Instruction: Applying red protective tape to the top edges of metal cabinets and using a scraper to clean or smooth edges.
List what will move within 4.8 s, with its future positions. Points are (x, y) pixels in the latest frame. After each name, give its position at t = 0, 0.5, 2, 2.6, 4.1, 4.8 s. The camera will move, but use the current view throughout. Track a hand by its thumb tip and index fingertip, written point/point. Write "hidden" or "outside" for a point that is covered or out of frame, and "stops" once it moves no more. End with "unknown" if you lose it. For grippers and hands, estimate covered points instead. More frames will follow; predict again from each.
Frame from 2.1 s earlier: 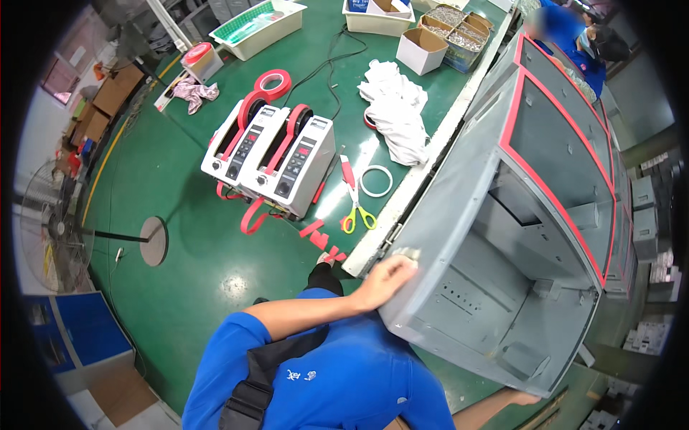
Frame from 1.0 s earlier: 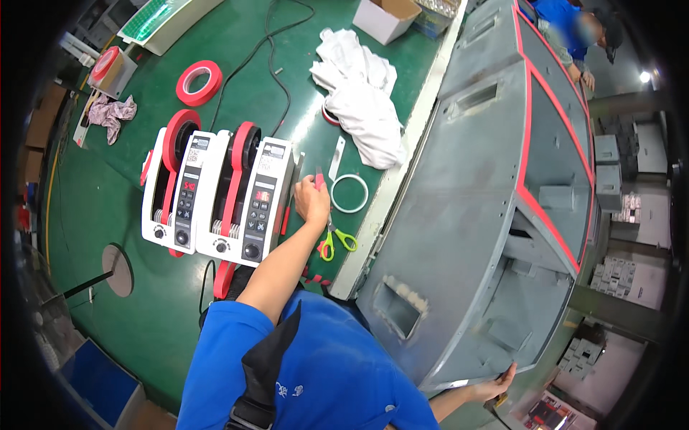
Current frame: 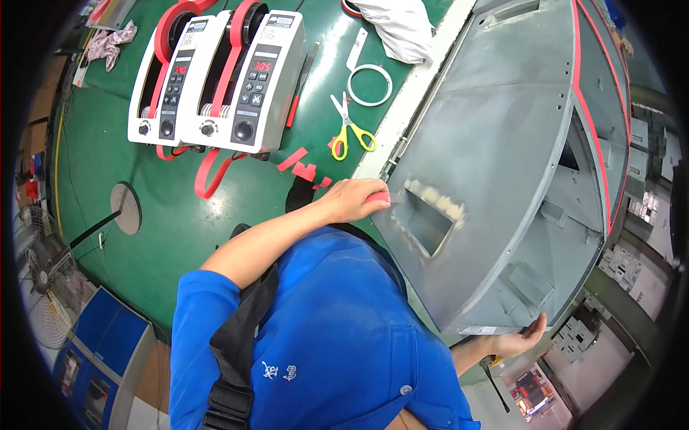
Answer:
untaped gray metal cabinet: (495, 204) (496, 207) (496, 212) (493, 211) (495, 219) (499, 218)
red-handled scraper blade: (379, 198) (389, 186) (398, 190) (383, 189) (397, 214) (400, 182)
left hand: (386, 203)/(382, 196) (393, 191)/(391, 183) (390, 205)/(391, 191) (394, 203)/(388, 194) (401, 256)/(398, 245) (414, 219)/(410, 227)

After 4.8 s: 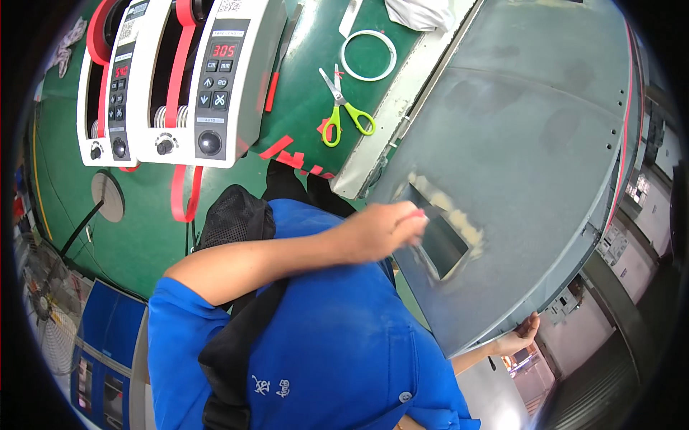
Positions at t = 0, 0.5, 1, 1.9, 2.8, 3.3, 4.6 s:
red-handled scraper blade: (418, 217) (437, 259) (424, 247) hidden hidden hidden (433, 277)
left hand: (420, 226)/(415, 230) (447, 248)/(447, 272) (439, 239)/(436, 253) (435, 266)/(422, 273) (419, 274)/(407, 288) (432, 269)/(422, 288) (452, 265)/(441, 280)

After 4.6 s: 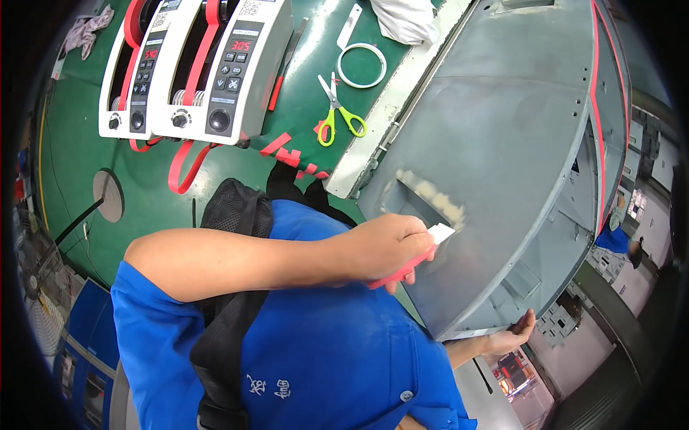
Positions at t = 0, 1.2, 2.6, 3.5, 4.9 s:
red-handled scraper blade: (418, 256) (395, 259) (427, 220) (404, 256) hidden
left hand: (435, 240)/(427, 261) (420, 245)/(404, 260) (436, 226)/(419, 242) (429, 232)/(427, 256) (410, 243)/(391, 245)

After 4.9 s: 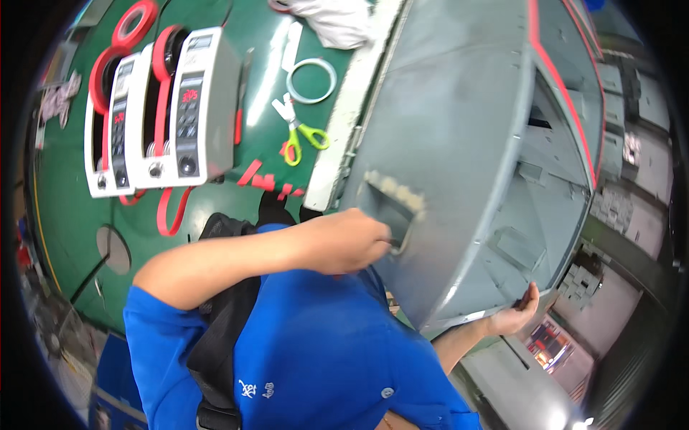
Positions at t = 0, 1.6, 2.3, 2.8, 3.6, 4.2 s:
untaped gray metal cabinet: (468, 193) (542, 194) (586, 235) (575, 215) (553, 196) (554, 195)
red-handled scraper blade: hidden hidden (534, 257) (569, 185) (584, 150) (588, 156)
left hand: (383, 239)/(367, 245) (466, 263)/(466, 258) (547, 282)/(562, 277) (550, 253)/(549, 263) (545, 274)/(543, 281) (544, 274)/(542, 281)
right hand: (532, 303)/(534, 284) (540, 255)/(551, 260) (534, 254)/(535, 245) (570, 191)/(566, 182) (583, 152)/(576, 152) (590, 159)/(579, 156)

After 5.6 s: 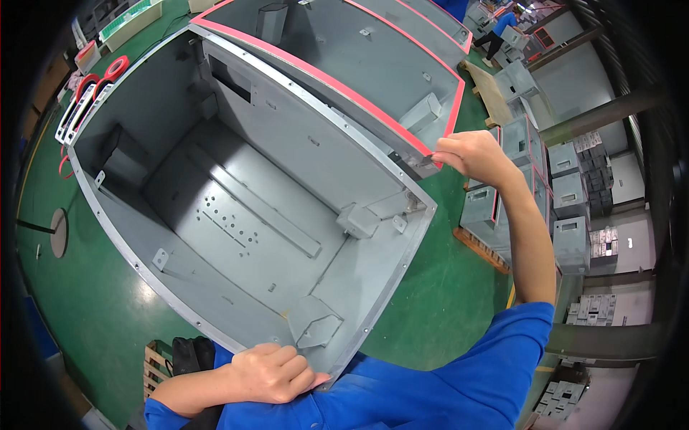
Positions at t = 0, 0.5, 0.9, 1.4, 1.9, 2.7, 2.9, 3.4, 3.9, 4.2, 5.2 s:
untaped gray metal cabinet: (248, 199) (249, 199) (251, 198) (250, 197) (255, 205) (323, 263) (342, 262) (354, 267) stops
red-handled scraper blade: (438, 162) (443, 166) (440, 162) (441, 166) (427, 163) (340, 293) (334, 298) (327, 295) (333, 287) stops
left hand: (322, 371)/(284, 379) (321, 371)/(283, 379) (321, 372)/(286, 377) (322, 374)/(285, 379) (320, 370)/(284, 377) (305, 368)/(276, 362) (325, 355)/(300, 355) (330, 347)/(312, 345) stops
right hand: (437, 160)/(449, 154) (443, 166)/(454, 161) (442, 159)/(450, 155) (441, 167)/(454, 162) (435, 166)/(447, 162) (342, 295)/(333, 297) (337, 301)/(329, 302) (324, 299)/(333, 293) (332, 292)/(337, 282) (334, 291)/(338, 282) (328, 288)/(333, 285)

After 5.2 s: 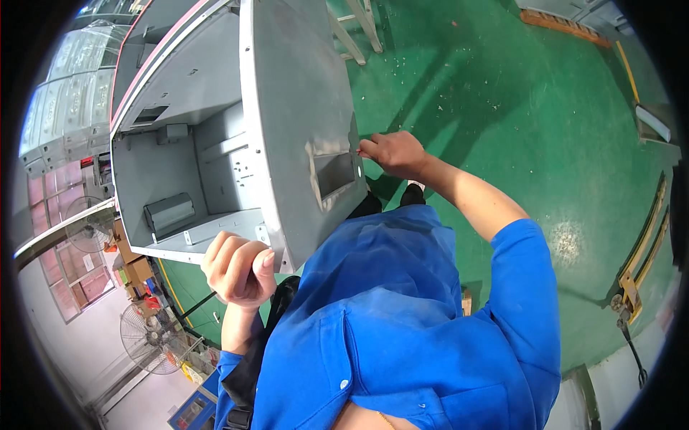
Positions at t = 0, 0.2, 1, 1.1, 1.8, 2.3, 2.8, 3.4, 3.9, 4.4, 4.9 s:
untaped gray metal cabinet: (242, 145) (237, 144) (238, 152) (240, 153) (234, 154) (237, 151) (234, 158) (238, 150) (242, 150) (246, 149) (244, 143)
red-handled scraper blade: (362, 152) (360, 155) (359, 154) (360, 152) (376, 154) (364, 153) (382, 144) (368, 169) (364, 177) stops
right hand: (363, 157)/(368, 150) (361, 160)/(367, 154) (366, 159)/(360, 145) (368, 159)/(361, 145) (380, 159)/(379, 149) (366, 160)/(364, 149) (384, 150)/(381, 141) (370, 162)/(372, 164) (365, 178)/(370, 175) stops

